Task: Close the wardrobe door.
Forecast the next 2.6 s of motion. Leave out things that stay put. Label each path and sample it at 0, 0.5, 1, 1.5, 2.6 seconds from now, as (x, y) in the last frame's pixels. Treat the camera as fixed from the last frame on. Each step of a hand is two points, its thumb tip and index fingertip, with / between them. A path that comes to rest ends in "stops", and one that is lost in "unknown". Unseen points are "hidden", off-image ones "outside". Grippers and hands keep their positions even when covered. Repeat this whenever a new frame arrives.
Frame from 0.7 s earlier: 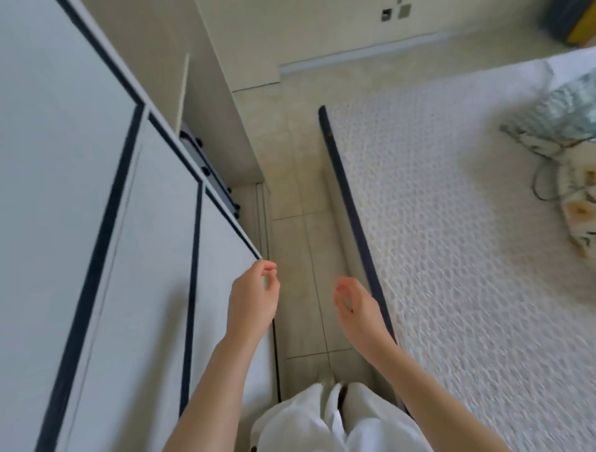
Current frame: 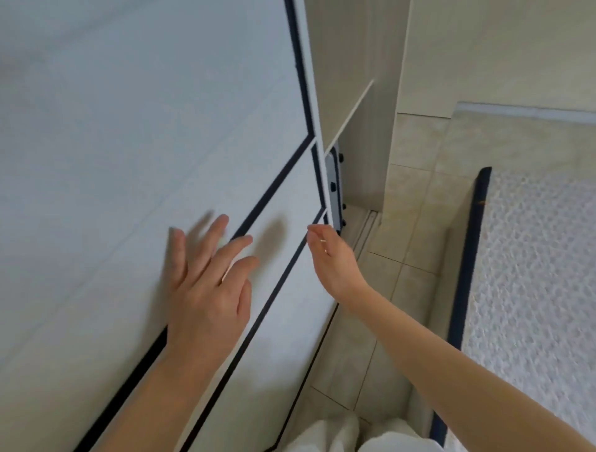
white sliding wardrobe door with black trim: (186, 219) (176, 226) (198, 197) (244, 156) (311, 85)
left hand: (231, 262)/(249, 259) (210, 277)/(218, 229) (241, 237)/(249, 190) (294, 172)/(300, 135) (366, 66)/(367, 42)
right hand: (312, 232)/(308, 225) (257, 194)/(282, 183) (281, 167)/(303, 158) (319, 122)/(331, 118) (375, 45)/(379, 51)

